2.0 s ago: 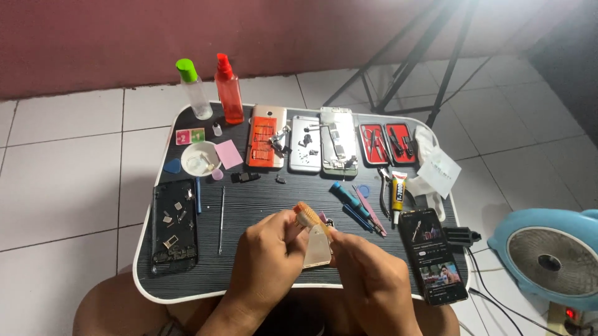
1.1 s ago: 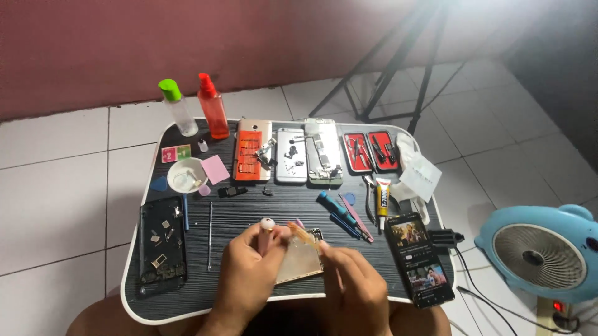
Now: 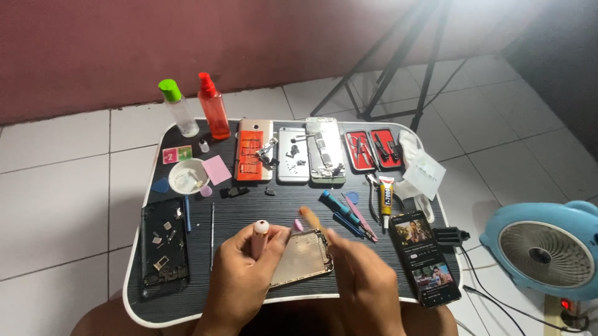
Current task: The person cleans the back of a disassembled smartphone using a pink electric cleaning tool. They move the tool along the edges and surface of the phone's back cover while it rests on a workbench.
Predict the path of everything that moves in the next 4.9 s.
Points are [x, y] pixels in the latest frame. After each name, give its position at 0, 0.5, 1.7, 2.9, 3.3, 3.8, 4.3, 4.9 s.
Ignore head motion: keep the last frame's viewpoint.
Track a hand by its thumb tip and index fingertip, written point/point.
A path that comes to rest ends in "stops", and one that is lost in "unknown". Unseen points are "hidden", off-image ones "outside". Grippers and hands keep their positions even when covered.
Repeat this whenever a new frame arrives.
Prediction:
pink electric rotary pen tool: [259, 240] [261, 244] [292, 262] [296, 262] [301, 263] [302, 267] [294, 256] [297, 250]
orange toothbrush: [318, 226] [359, 195] [373, 218] stops
pink grinding bit: [298, 225] [298, 225] [313, 232] [309, 234] [310, 238] [325, 234] [330, 213] [324, 196]
left hand: [285, 234]/[288, 245] [286, 239]/[289, 249] [303, 263]/[310, 258] [312, 264]/[312, 251] [304, 272]/[300, 274] [323, 272]/[322, 275] [291, 271]/[306, 237] [283, 257]/[297, 283]
right hand: [334, 253]/[329, 232] [367, 210]/[369, 202] [313, 233]/[323, 234] [313, 250]/[316, 240] [301, 263]/[315, 245] [316, 263]/[296, 230] [315, 228]/[295, 239] [313, 211]/[292, 223]

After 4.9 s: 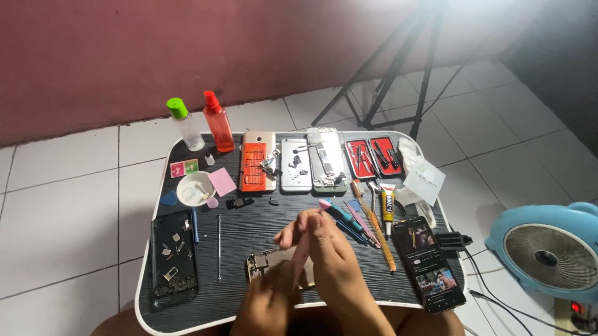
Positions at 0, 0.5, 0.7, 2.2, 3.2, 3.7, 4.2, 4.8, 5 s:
pink electric rotary pen tool: [301, 257] [303, 276] [303, 263] [310, 246] [346, 272] [354, 275] [361, 276] [383, 274] [382, 273]
pink grinding bit: [324, 204] [327, 210] [325, 211] [318, 194] [307, 221] [318, 224] [323, 227] [348, 239] [349, 238]
left hand: [288, 264]/[303, 289] [296, 271]/[311, 313] [298, 276]/[302, 301] [313, 267]/[323, 291] [345, 271]/[347, 250] [356, 275]/[356, 254] [361, 284]/[358, 253] [286, 292]/[271, 246] [290, 283]/[276, 239]
right hand: [315, 218]/[295, 231] [327, 220]/[309, 243] [315, 219]/[301, 239] [356, 284]/[355, 281] [359, 285]/[339, 258] unknown

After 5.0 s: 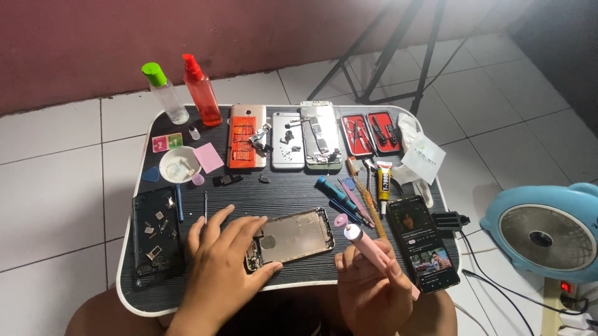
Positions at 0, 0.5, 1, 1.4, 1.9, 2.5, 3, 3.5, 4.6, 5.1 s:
pink electric rotary pen tool: [376, 257] [352, 251] [348, 240] [352, 241] [347, 230] [355, 233] [346, 262] [306, 243] [345, 273] [338, 274]
pink grinding bit: [341, 220] [295, 225] [293, 218] [291, 221] [309, 212] [319, 211] [292, 206] [309, 191] hidden hidden
left hand: [279, 266]/[264, 221] [286, 257]/[265, 213] [282, 259]/[260, 214] [281, 260]/[261, 217] [284, 260]/[265, 221] [283, 261]/[264, 223] [321, 252]/[327, 216] [301, 233]/[317, 213] [349, 284]/[353, 295] [342, 283]/[348, 284]
right hand: [391, 264]/[372, 254] [332, 246]/[327, 236] [330, 233]/[325, 229] [339, 238]/[328, 231] [364, 234]/[342, 232] [371, 242]/[355, 227] [350, 273]/[340, 242] [359, 256]/[357, 225] [406, 208]/[338, 205] [404, 208]/[336, 195]

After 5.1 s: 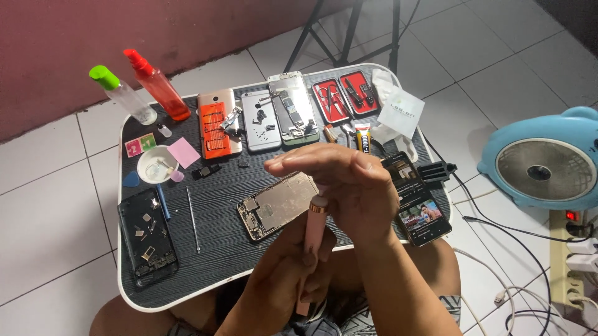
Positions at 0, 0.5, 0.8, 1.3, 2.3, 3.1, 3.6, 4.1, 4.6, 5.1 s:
pink electric rotary pen tool: [312, 245] [315, 240] [313, 239] [318, 238] [318, 238] [319, 240] [316, 240] [289, 202] [304, 204] [304, 223]
pink grinding bit: hidden [324, 182] [322, 180] [322, 180] [323, 180] [322, 181] [322, 181] [248, 176] [288, 170] [261, 168]
left hand: [316, 253]/[323, 253] [315, 258]/[329, 247] [314, 255]/[324, 249] [317, 256]/[338, 235] [319, 256]/[329, 250] [318, 260]/[343, 222] [318, 241]/[337, 215] [280, 200]/[293, 183] [294, 201]/[313, 196] [277, 199]/[305, 191]
right hand: [353, 168]/[286, 167] [355, 157]/[289, 158] [360, 158]/[297, 155] [356, 161]/[295, 156] [356, 160]/[292, 156] [353, 161]/[289, 158] [353, 160]/[288, 153] [312, 216]/[302, 209] [315, 220]/[307, 234] [315, 258]/[311, 210]

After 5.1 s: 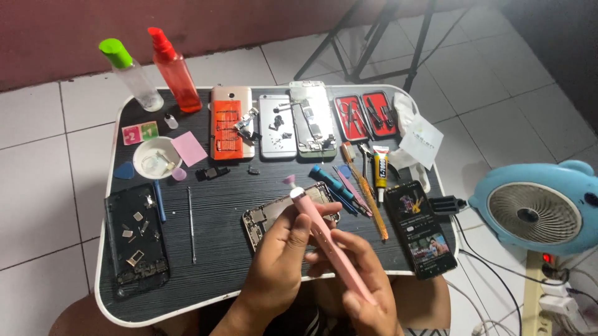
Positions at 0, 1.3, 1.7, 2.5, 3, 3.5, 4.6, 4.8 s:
pink electric rotary pen tool: [332, 246] [366, 228] [352, 248] [346, 231] [382, 217] [377, 219] [348, 229] [338, 240]
pink grinding bit: [290, 180] [297, 220] [289, 215] [286, 202] [317, 195] [313, 193] [282, 198] [277, 197]
gold phone back housing: [288, 217] [281, 223] [280, 212] [281, 212] [279, 209] [278, 207] [283, 208] [283, 208]
left hand: [307, 218]/[333, 211] [265, 229]/[275, 207] [258, 222]/[268, 194] [261, 222]/[271, 195] [254, 217]/[264, 192] [252, 212]/[263, 186] [227, 214]/[266, 188] [227, 213]/[266, 188]
right hand: [346, 288]/[335, 232] [353, 225]/[335, 219] [323, 238]/[320, 222] [318, 223]/[313, 205] [377, 216]/[356, 201] [369, 217]/[352, 201] [320, 221]/[316, 205] [306, 228]/[311, 216]

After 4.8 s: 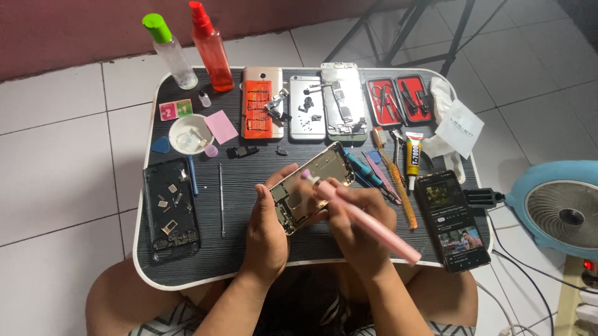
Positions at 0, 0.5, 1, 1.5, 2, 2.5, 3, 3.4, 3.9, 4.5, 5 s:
pink electric rotary pen tool: [366, 221] [344, 241] [348, 240] [351, 227] [348, 232] [343, 233] [347, 232] [344, 234] [345, 238] [346, 241] [349, 241]
pink grinding bit: [306, 175] [290, 185] [290, 188] [282, 190] [278, 195] [274, 193] [279, 191] [280, 193] [283, 194] [286, 196] [289, 195]
right hand: [334, 207]/[339, 196] [326, 225]/[316, 200] [329, 226]/[318, 201] [324, 216]/[316, 203] [323, 227]/[312, 208] [320, 224]/[311, 209] [319, 225]/[312, 209] [320, 227]/[314, 213] [322, 228]/[317, 215] [324, 230]/[317, 217] [323, 231]/[311, 211]

